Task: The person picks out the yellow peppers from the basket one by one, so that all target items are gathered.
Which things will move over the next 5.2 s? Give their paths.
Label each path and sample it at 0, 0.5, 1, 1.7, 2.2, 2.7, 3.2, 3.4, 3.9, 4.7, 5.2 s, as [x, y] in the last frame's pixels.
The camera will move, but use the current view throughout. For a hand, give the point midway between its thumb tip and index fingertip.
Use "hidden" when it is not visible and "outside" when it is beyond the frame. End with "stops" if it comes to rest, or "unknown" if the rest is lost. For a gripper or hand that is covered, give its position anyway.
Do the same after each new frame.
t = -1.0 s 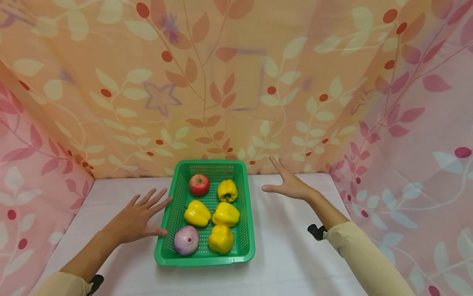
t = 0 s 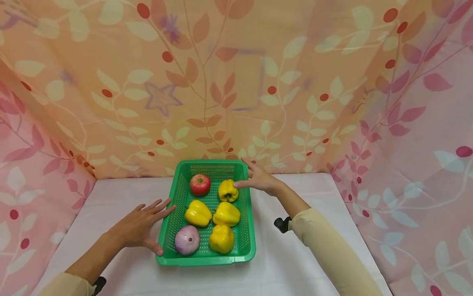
yellow bell pepper: [228, 191] [228, 191] [228, 191] [226, 190] [224, 190] [220, 189] [218, 185] [218, 175] [234, 163] [279, 168] [296, 180]
right hand: [236, 171] [227, 173] [222, 176] [222, 182] [221, 184] [219, 186] [218, 180] [218, 172] [235, 159] [280, 164] [299, 176]

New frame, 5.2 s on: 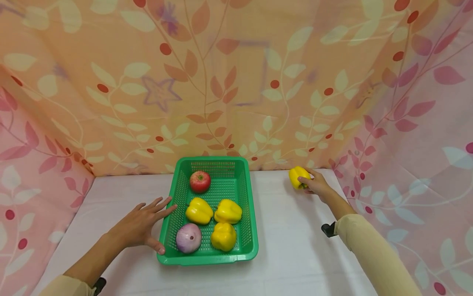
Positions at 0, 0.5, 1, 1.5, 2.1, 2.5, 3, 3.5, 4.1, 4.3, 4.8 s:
yellow bell pepper: [299, 178] [305, 184] stops
right hand: [302, 173] [308, 180] [308, 182] [310, 182] [299, 170] [278, 166] [254, 170] [239, 182] [227, 192] [224, 195] [218, 199]

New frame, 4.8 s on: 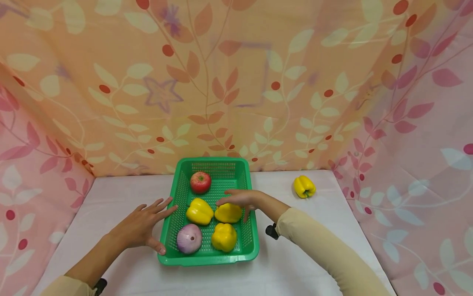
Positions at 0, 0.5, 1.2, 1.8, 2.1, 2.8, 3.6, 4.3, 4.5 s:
yellow bell pepper: [228, 212] [226, 210] [225, 209] [229, 201] [232, 194] [254, 170] [275, 179] [274, 189] [274, 189]
right hand: [219, 199] [218, 201] [215, 200] [219, 192] [223, 184] [253, 160] [275, 169] [277, 180] [278, 180]

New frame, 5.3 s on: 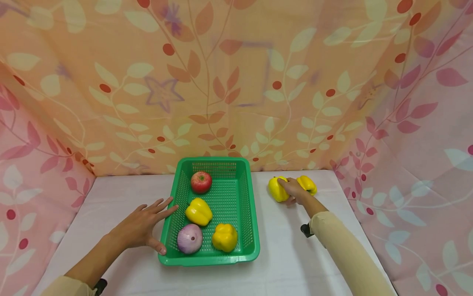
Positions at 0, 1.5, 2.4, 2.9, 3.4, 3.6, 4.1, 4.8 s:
yellow bell pepper: [225, 238] [225, 238] [225, 238] [225, 238] [223, 241] [222, 241] [222, 235] [244, 185]
right hand: [282, 181] [233, 192] [216, 225] [213, 234] [213, 240] [212, 240] [212, 233] [241, 182]

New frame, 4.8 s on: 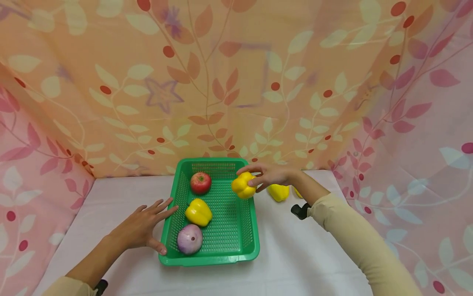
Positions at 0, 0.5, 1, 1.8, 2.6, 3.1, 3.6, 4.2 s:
yellow bell pepper: [244, 185] [281, 178] [310, 194] [313, 204] stops
right hand: [241, 182] [282, 173] [312, 188] [317, 197] [297, 164] [247, 159] [222, 172] [205, 188]

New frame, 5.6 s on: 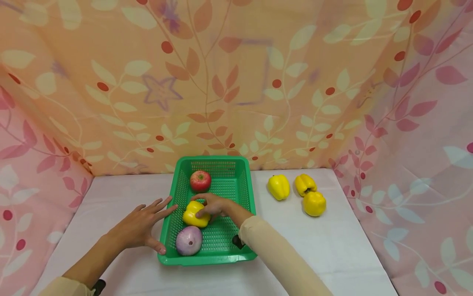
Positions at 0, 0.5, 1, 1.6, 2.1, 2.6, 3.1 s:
yellow bell pepper: [196, 214] [200, 210] [213, 197] [250, 190] [274, 190] [286, 198] [290, 208]
right hand: [191, 210] [196, 205] [210, 191] [250, 182] [274, 183] [287, 192] [292, 200]

